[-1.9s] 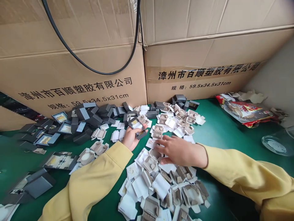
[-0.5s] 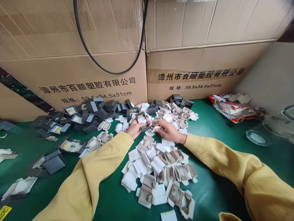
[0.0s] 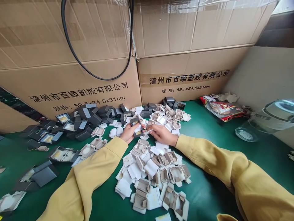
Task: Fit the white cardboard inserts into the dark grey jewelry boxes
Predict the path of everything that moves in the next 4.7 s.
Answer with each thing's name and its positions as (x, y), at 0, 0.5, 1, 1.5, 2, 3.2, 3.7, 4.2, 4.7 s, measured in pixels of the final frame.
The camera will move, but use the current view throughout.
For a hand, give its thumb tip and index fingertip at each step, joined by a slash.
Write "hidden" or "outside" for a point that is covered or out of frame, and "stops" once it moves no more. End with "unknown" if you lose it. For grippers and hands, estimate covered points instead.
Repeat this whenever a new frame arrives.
dark grey jewelry box: (137, 127) (143, 128) (150, 130) (150, 129) (151, 129) (149, 132) (148, 134) (140, 131) (137, 130)
left hand: (141, 123)/(141, 121) (147, 124)/(146, 122) (147, 126)/(150, 122) (146, 123)/(150, 125) (148, 126)/(150, 123) (150, 127)/(150, 124) (150, 125)/(149, 127) (143, 123)/(144, 123) (139, 122)/(144, 123)
right hand: (151, 132)/(148, 132) (155, 127)/(153, 127) (154, 125)/(152, 126) (154, 124)/(152, 126) (153, 124)/(151, 124) (151, 126)/(151, 128) (152, 127)/(150, 126) (153, 133)/(149, 130) (148, 152)/(142, 140)

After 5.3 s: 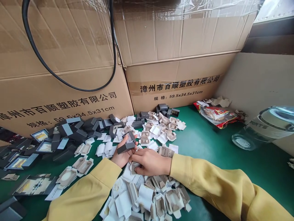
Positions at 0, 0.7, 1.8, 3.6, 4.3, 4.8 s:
dark grey jewelry box: (127, 144) (130, 148) (132, 147) (132, 146) (133, 150) (132, 149)
white cardboard insert: (135, 167) (145, 143) (144, 137) (146, 132) (142, 141) (138, 148)
left hand: (128, 135)/(136, 136) (133, 139)/(137, 138) (132, 137)/(136, 137) (132, 140)/(132, 137) (136, 146)/(137, 144) (133, 148)/(134, 145)
right hand: (137, 170)/(130, 164) (147, 141)/(145, 138) (143, 143)/(143, 133) (146, 139)/(147, 123) (141, 150)/(143, 137) (135, 157)/(136, 141)

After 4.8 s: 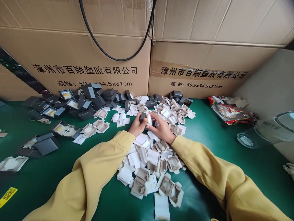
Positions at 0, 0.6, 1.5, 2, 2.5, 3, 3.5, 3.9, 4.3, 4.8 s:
dark grey jewelry box: (145, 120) (144, 120) (141, 127) (143, 127) (143, 124) (144, 127) (144, 128) (144, 123) (146, 118) (145, 118)
white cardboard insert: (150, 120) (149, 123) (141, 122) (143, 121) (144, 118) (145, 121) (145, 123) (144, 120) (151, 124) (150, 123)
left hand: (147, 118)/(146, 118) (148, 118)/(144, 116) (135, 114)/(140, 118) unknown
right hand: (147, 127)/(149, 114) (146, 127)/(148, 119) (147, 131)/(142, 125) (149, 130)/(146, 125) (148, 129)/(146, 124) (146, 135)/(145, 128) (145, 136)/(145, 129) (147, 131)/(145, 123) (148, 127)/(148, 119) (149, 126)/(147, 121)

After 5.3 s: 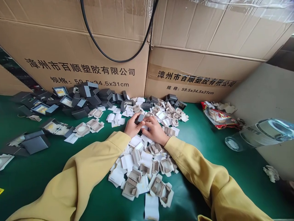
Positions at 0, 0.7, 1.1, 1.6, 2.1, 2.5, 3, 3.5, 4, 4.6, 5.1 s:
dark grey jewelry box: (141, 119) (140, 119) (141, 120) (138, 119) (138, 119) (140, 122) (141, 120) (146, 115) (144, 117) (147, 115) (151, 118)
white cardboard insert: hidden hidden hidden hidden hidden (144, 130) (144, 129) (147, 122) (145, 124) (146, 121) (147, 126)
left hand: (144, 122)/(143, 116) (143, 121)/(143, 116) (144, 122)/(144, 117) (141, 118)/(142, 116) (141, 117)/(142, 115) (143, 125)/(145, 118) (141, 121)/(144, 115) (145, 120)/(145, 118) (143, 120)/(144, 117) (143, 119)/(144, 120) (146, 122)/(143, 125)
right hand: (143, 129)/(141, 126) (142, 130)/(140, 128) (141, 129)/(139, 129) (141, 130)/(139, 128) (142, 128)/(139, 127) (144, 123)/(143, 126) (145, 124)/(143, 124) (150, 118)/(147, 117) (148, 120)/(145, 119) (149, 119)/(149, 120) (149, 119)/(150, 117)

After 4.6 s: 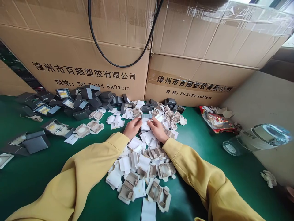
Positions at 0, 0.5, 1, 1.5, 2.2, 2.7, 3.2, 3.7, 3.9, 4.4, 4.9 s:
dark grey jewelry box: (146, 117) (150, 120) (149, 121) (148, 118) (143, 117) (146, 118) (150, 122) stops
left hand: (143, 121)/(144, 123) (145, 125)/(143, 128) (144, 125)/(144, 124) (145, 124)/(144, 123) (144, 122)/(142, 118) (146, 127)/(145, 121) (144, 124)/(147, 116) (146, 127)/(147, 116) (145, 128)/(148, 117) (144, 127)/(146, 115) (145, 127)/(147, 117)
right hand: (148, 121)/(149, 123) (148, 122)/(149, 120) (148, 123)/(148, 118) (148, 121)/(147, 122) (147, 122)/(148, 126) (146, 123)/(146, 125) (148, 125)/(150, 129) (149, 125)/(151, 125) (148, 126)/(150, 126) (148, 123)/(147, 121) (148, 126)/(149, 119)

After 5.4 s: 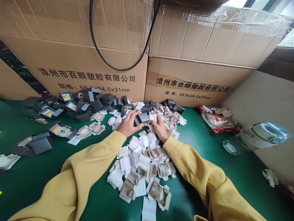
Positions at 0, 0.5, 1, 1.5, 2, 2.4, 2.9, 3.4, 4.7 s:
dark grey jewelry box: (142, 118) (121, 109) (97, 108) (96, 118) stops
white cardboard insert: (153, 118) (154, 119) (153, 120) (152, 120) (152, 120) (152, 120) (152, 120) (152, 120) (146, 123)
dark grey jewelry box: hidden hidden hidden hidden hidden hidden (80, 97) (74, 97) (134, 120)
left hand: (141, 124)/(139, 114) (124, 114)/(123, 102) (105, 112)/(98, 104) (104, 120)/(100, 111) (96, 103)/(92, 99) (91, 106)/(82, 100) (85, 102)/(83, 96) (75, 97)/(74, 91) (140, 121)/(139, 118)
right hand: (152, 121)/(152, 116) (151, 121)/(152, 116) (151, 122)/(151, 117) (151, 122)/(150, 117) (151, 122)/(150, 117) (151, 123)/(150, 117) (150, 123)/(150, 117) (150, 122)/(150, 117) (149, 126)/(146, 123)

